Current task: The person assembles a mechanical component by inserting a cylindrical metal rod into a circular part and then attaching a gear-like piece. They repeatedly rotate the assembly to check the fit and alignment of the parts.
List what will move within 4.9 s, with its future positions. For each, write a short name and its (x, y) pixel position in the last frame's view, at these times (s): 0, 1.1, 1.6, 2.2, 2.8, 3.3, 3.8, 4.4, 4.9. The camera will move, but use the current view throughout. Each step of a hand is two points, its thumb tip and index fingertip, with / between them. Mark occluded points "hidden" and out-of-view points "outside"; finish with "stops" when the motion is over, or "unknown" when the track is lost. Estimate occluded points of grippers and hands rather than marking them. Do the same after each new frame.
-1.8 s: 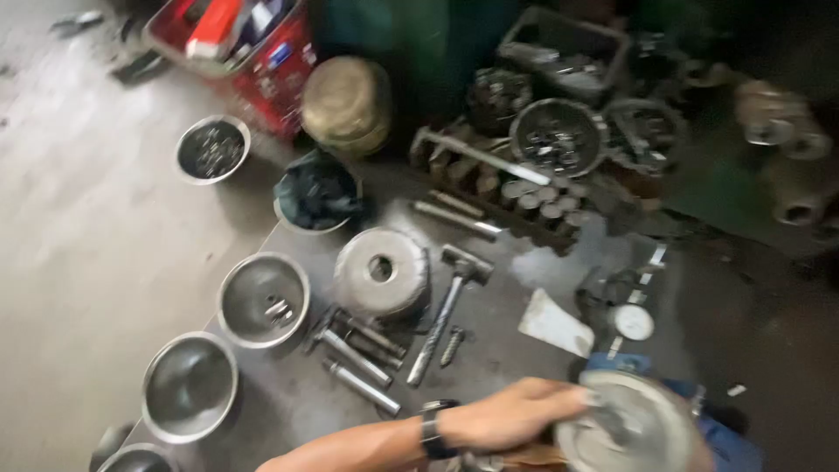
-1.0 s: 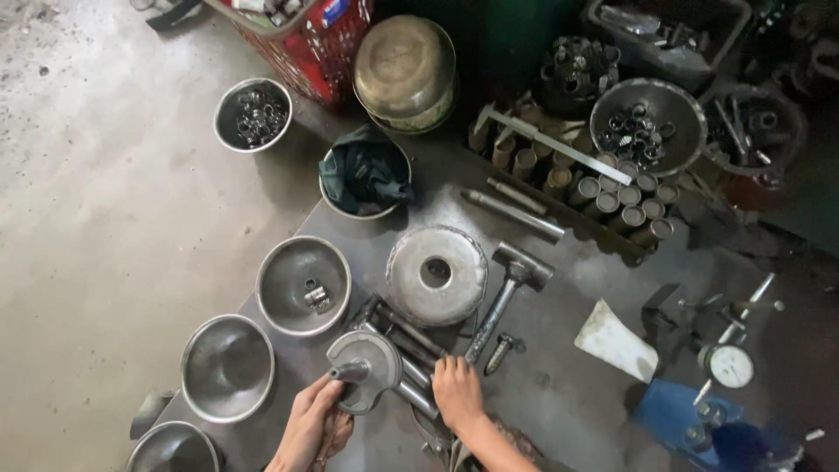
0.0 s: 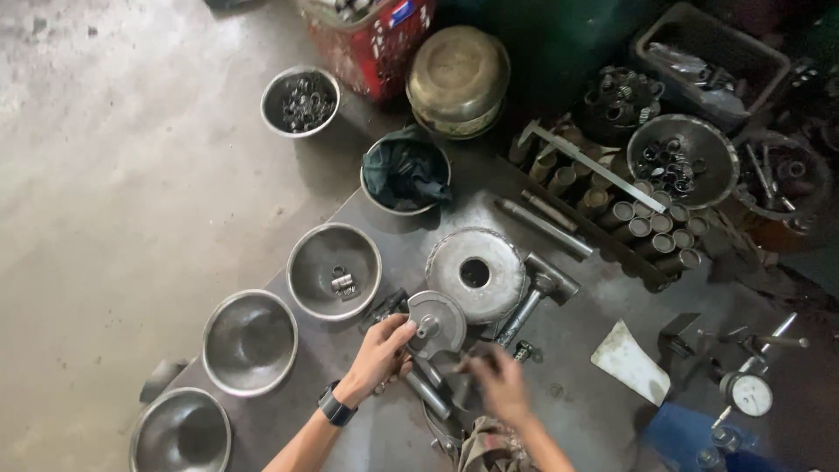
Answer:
steel crankshaft assembly: (431, 326) (433, 338) (419, 332) outside outside outside outside outside outside
short dark steel punch rod: (472, 362) (525, 289) (558, 325) (568, 340) stops
left hand: (410, 325)/(420, 326) (413, 340)/(421, 338) (402, 347)/(410, 347) outside/(748, 467) outside (702, 460)/(701, 464) (692, 453)/(688, 459) outside/(706, 448) outside/(707, 449)
right hand: (472, 360)/(471, 355) (499, 272)/(499, 286) (523, 345)/(535, 335) outside outside outside outside outside outside

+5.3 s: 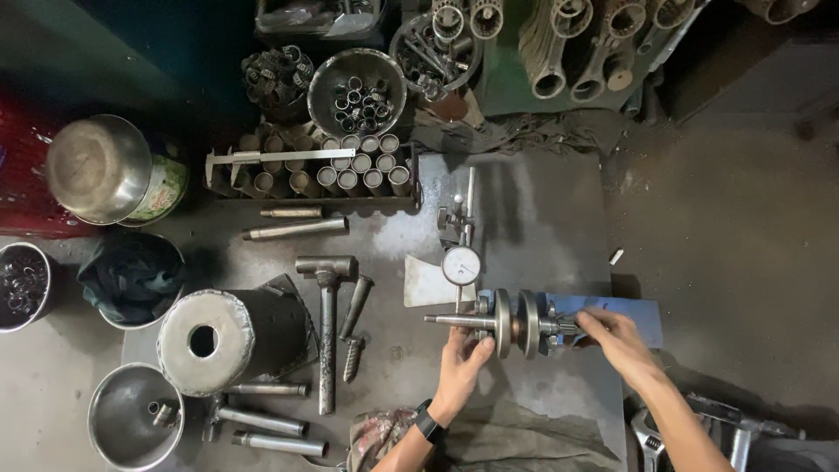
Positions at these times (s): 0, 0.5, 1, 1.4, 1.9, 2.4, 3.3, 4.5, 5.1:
left hand: (489, 341)/(479, 312) (486, 341)/(477, 312) (488, 343)/(480, 316) (488, 343)/(479, 315) (448, 260)/(434, 216) (438, 246)/(442, 208) (448, 249)/(442, 210) (446, 248)/(443, 210) (477, 354)/(469, 319)
right hand: (580, 317)/(572, 320) (571, 343)/(571, 321) (579, 323)/(579, 322) (571, 343)/(570, 318) (577, 337)/(576, 325) (590, 323)/(574, 317) (591, 326)/(586, 323) (592, 329)/(592, 330) (595, 329)/(587, 322)

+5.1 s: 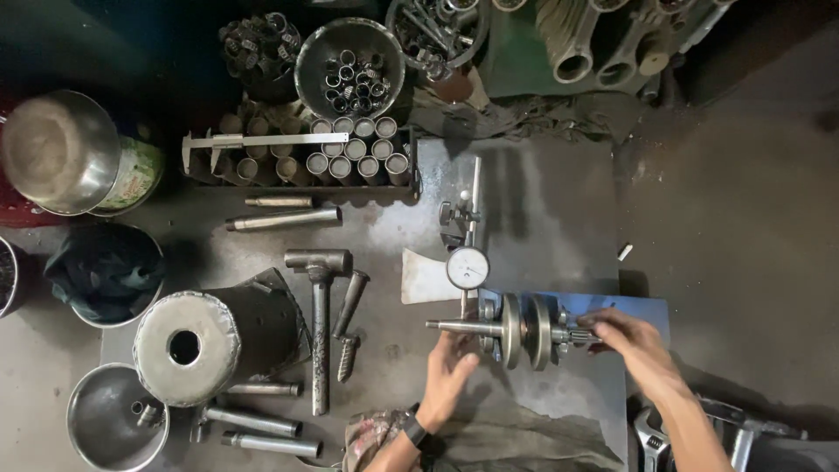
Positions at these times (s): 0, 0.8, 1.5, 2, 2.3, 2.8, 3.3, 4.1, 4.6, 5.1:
steel crankshaft assembly: (524, 330) (522, 327) (522, 328) (555, 379) (593, 404) (719, 395) outside outside (544, 354) (523, 342)
left hand: (475, 355)/(466, 317) (494, 351)/(479, 312) (475, 333)/(478, 322) (500, 319)/(539, 332) (564, 329)/(590, 347) outside (677, 438)/(685, 409) outside/(670, 441) (476, 357)/(482, 356) (465, 345)/(469, 349)
right hand: (597, 329)/(589, 320) (587, 327)/(579, 332) (585, 331)/(579, 329) (613, 404)/(584, 373) (681, 394)/(590, 331) (792, 431)/(740, 389) outside outside/(779, 422) (607, 377)/(614, 346) (581, 361)/(586, 337)

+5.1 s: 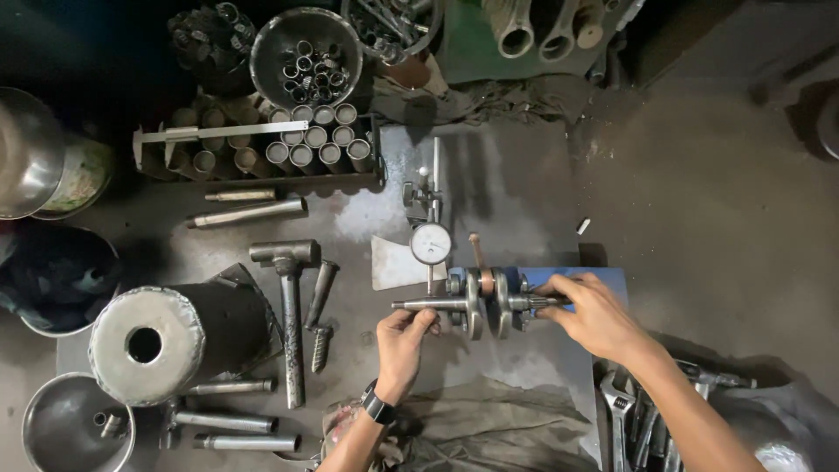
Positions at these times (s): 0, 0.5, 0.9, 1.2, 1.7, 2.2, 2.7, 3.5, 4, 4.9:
steel crankshaft assembly: (486, 303) (487, 303) (487, 304) (487, 302) (487, 303) (488, 304) (486, 303) (487, 302) (487, 304) (488, 320)
left hand: (431, 312)/(436, 316) (436, 315)/(440, 311) (461, 325)/(446, 294) (460, 325)/(446, 293) (460, 324)/(447, 294) (459, 322)/(447, 293) (459, 321)/(447, 294) (458, 321)/(447, 294) (460, 321)/(447, 294) (430, 313)/(442, 312)
right hand: (542, 315)/(545, 292) (541, 313)/(537, 289) (546, 297)/(543, 305) (544, 300)/(543, 304) (550, 298)/(542, 283) (548, 292)/(548, 302) (543, 313)/(540, 294) (543, 309)/(543, 300) (543, 311)/(544, 299) (554, 330)/(561, 318)

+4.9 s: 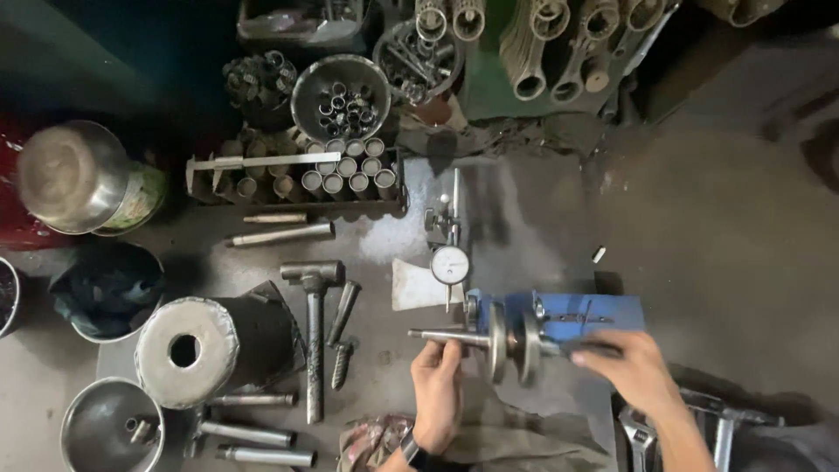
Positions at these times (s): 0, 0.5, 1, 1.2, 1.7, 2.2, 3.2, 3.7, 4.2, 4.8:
steel crankshaft assembly: (513, 344) (525, 375) (710, 387) (816, 469) outside outside (508, 349) (500, 343) stops
left hand: (457, 334)/(468, 333) (469, 315)/(500, 329) (783, 390)/(763, 331) (708, 413)/(697, 371) (654, 425)/(650, 389) outside/(649, 430) (456, 358)/(459, 357) (451, 349)/(456, 348) (467, 358)/(456, 326) (468, 358)/(457, 326)
right hand: (579, 357)/(586, 345) (595, 349)/(537, 325) (771, 404)/(724, 376) outside outside outside/(792, 468) (560, 364)/(563, 344) (553, 358)/(557, 335) (567, 333)/(560, 330) (554, 341)/(553, 339)

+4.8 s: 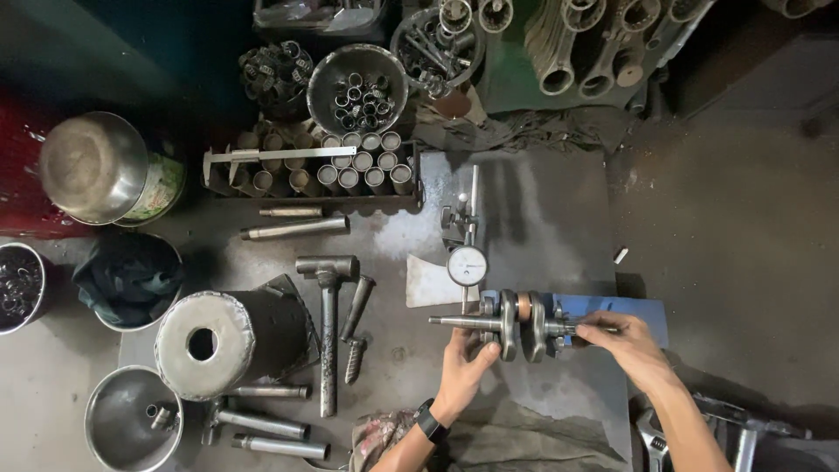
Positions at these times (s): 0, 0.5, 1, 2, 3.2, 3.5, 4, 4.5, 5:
steel crankshaft assembly: (522, 326) (522, 327) (520, 327) (521, 326) (522, 326) (522, 321) (551, 372) (694, 383) outside
left hand: (495, 346)/(482, 314) (495, 347)/(481, 314) (496, 348)/(481, 313) (495, 346)/(483, 315) (493, 345)/(481, 315) (477, 330)/(478, 323) (505, 311)/(533, 317) (782, 373)/(757, 345) (626, 395)/(627, 362)
right hand: (581, 331)/(579, 330) (586, 323)/(576, 314) (585, 316)/(582, 323) (587, 320)/(581, 320) (583, 323)/(572, 316) (585, 329)/(582, 327) (601, 418)/(566, 393) (702, 372)/(665, 340) outside

